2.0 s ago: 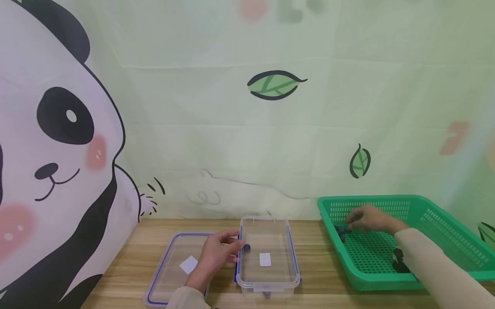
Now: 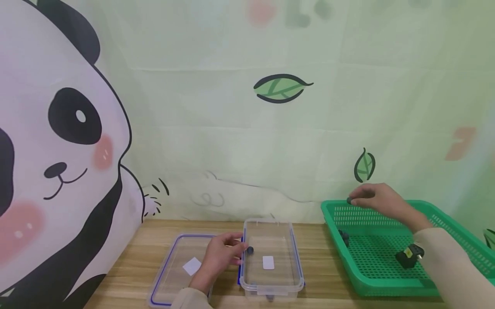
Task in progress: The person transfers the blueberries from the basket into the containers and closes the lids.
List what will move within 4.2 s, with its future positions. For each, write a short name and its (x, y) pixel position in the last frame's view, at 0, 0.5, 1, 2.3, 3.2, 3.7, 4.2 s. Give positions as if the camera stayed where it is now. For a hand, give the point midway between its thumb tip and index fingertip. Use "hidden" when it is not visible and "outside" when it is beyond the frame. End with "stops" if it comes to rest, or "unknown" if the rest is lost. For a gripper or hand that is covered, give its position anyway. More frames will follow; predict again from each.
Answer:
blueberry: (350, 200) (340, 198) (319, 220) (281, 273) (288, 281) (279, 278) (279, 278)
right hand: (338, 197) (331, 196) (313, 215) (277, 264) (279, 262) (307, 227) (325, 202)

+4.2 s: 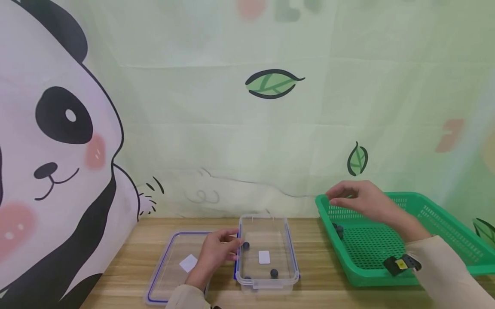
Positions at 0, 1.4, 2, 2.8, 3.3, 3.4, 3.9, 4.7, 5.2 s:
blueberry: (340, 235) (340, 235) (342, 236) (341, 222) (338, 202) (334, 203) (311, 226) (274, 265) (272, 274)
right hand: (319, 197) (330, 224) (333, 231) (332, 216) (329, 198) (326, 199) (305, 220) (271, 256) (267, 264)

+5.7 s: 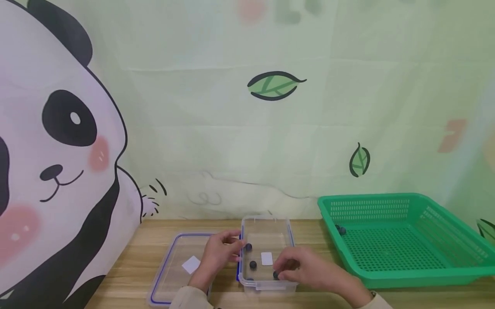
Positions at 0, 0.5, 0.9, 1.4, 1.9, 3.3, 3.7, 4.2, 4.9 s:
blueberry: (343, 231) (343, 231) (343, 231) (343, 231) (343, 231) (343, 232) (345, 225) (340, 199) (319, 212)
right hand: (272, 263) (300, 231) (329, 203) (335, 197) (335, 208) (334, 227) (335, 219) (330, 196) (312, 209)

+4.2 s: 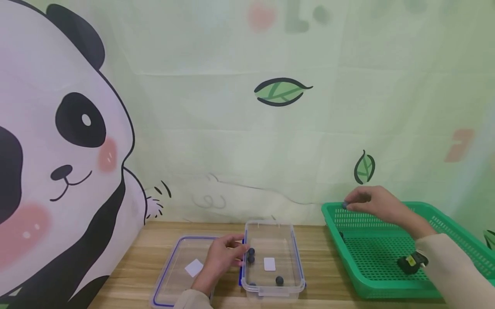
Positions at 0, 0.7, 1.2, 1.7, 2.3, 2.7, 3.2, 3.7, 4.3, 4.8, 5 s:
blueberry: (345, 205) (324, 218) (299, 247) (284, 269) (280, 280) (283, 282) hidden hidden hidden hidden hidden
right hand: (335, 202) (317, 214) (294, 240) (279, 261) (274, 271) (274, 270) (285, 255) (319, 217) (337, 196) (337, 209) (337, 218)

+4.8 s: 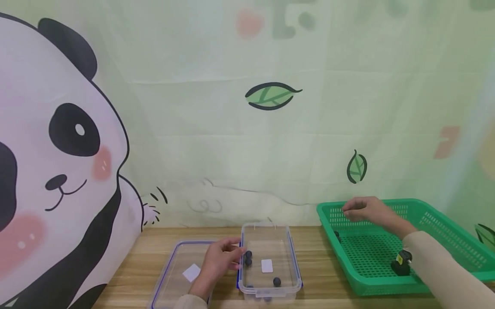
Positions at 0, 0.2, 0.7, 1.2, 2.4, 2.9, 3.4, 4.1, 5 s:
blueberry: (337, 234) (337, 234) (337, 234) (340, 238) (326, 207) (313, 223) (294, 249) (281, 278) hidden
right hand: (332, 208) (332, 218) (329, 230) (331, 234) (318, 202) (306, 217) (288, 242) (273, 269) (274, 265)

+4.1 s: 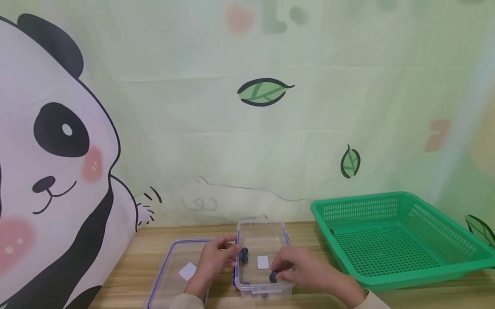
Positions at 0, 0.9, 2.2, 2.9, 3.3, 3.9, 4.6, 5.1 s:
right hand: (269, 265) (269, 262) (315, 199) (314, 193) (318, 197) (323, 212) (324, 223) (325, 224)

